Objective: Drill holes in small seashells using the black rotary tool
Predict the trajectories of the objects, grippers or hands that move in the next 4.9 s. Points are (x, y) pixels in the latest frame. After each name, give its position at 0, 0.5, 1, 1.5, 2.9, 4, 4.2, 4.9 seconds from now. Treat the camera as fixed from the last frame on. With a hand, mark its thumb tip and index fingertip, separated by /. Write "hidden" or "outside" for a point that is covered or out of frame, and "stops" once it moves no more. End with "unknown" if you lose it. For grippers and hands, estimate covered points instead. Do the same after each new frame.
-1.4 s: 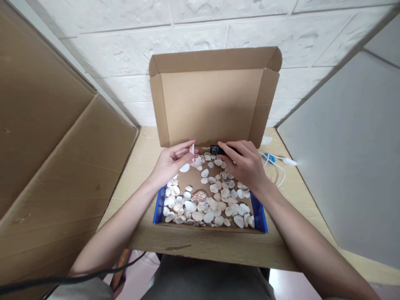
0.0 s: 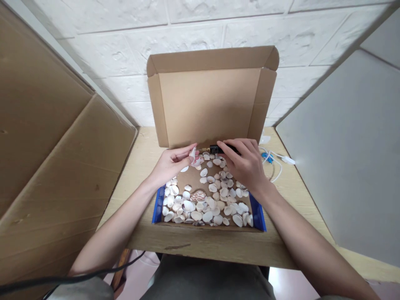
right hand: (228, 151)/(216, 144) (224, 152)/(219, 144) (227, 151)/(218, 143) (224, 152)/(218, 144) (220, 155)/(217, 146) stops

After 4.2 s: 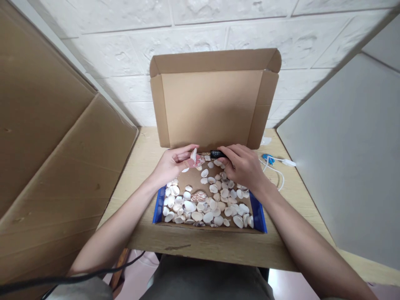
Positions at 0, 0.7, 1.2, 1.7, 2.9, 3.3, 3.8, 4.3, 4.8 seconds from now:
right hand: (219, 157)/(218, 151) (220, 157)/(217, 150) (218, 161)/(214, 151) (213, 165)/(211, 154) (221, 155)/(218, 146) (223, 155)/(216, 145) (220, 156)/(217, 147) (219, 157)/(216, 149) (223, 154)/(216, 146)

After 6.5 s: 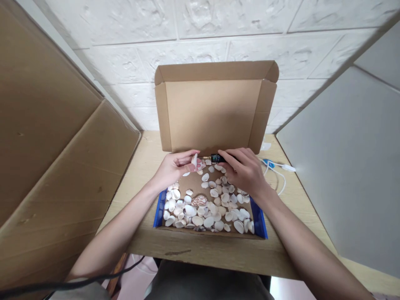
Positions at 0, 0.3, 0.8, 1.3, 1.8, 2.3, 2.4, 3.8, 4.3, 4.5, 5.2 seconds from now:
black rotary tool: (220, 158) (220, 159) (219, 159) (214, 163) (213, 165) (214, 164) (214, 164) (217, 159) stops
right hand: (222, 161)/(217, 153) (222, 163)/(217, 153) (221, 163)/(217, 154) (217, 167)/(213, 158) (214, 171)/(210, 160) (214, 171)/(211, 159) (215, 170)/(211, 159) (222, 161)/(215, 153) (223, 162)/(213, 153) (223, 162)/(214, 154) (220, 164)/(215, 157)

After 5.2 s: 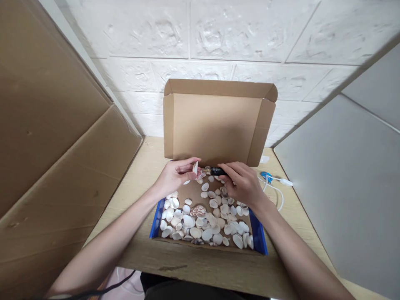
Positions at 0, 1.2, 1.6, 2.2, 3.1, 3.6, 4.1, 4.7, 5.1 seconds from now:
right hand: (222, 174)/(217, 167) (224, 172)/(217, 164) (223, 171)/(216, 163) (221, 175)/(216, 167) (215, 181)/(211, 170) (216, 180)/(212, 169) (217, 179)/(212, 169) (221, 171)/(219, 163) (220, 173)/(215, 164)

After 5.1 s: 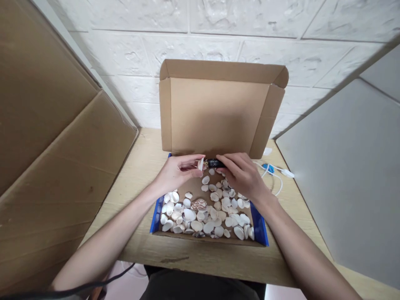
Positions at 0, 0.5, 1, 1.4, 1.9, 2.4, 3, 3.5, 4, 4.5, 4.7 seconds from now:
black rotary tool: (217, 163) (218, 166) (227, 158) (228, 155) (228, 156) (228, 155) (219, 163) stops
long pinkish-white seashell: (200, 164) (201, 167) (186, 155) (187, 164) (188, 175) (190, 187) stops
left hand: (205, 172)/(205, 155) (208, 174)/(208, 158) (192, 158)/(193, 152) (202, 181)/(202, 182) (220, 203)/(219, 203) (204, 176)/(209, 180) (194, 157)/(196, 151) (195, 160)/(198, 155) (197, 164)/(198, 154) (197, 165)/(198, 160) (197, 165)/(198, 159)
right hand: (222, 166)/(217, 157) (220, 170)/(216, 162) (232, 160)/(226, 156) (233, 157)/(229, 154) (232, 157)/(229, 155) (232, 157)/(228, 154) (222, 165)/(219, 159) (221, 166)/(218, 157) (221, 165)/(218, 152) (219, 168)/(216, 159) (220, 168)/(216, 159)

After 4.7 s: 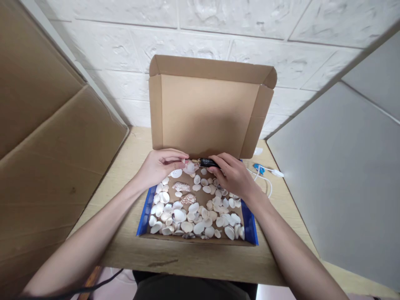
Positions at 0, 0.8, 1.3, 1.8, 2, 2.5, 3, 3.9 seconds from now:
right hand: (211, 168)/(207, 159) (209, 170)/(208, 161) (209, 167)/(208, 157) (211, 168)/(208, 155) (211, 167)/(207, 154) (207, 173)/(204, 160) stops

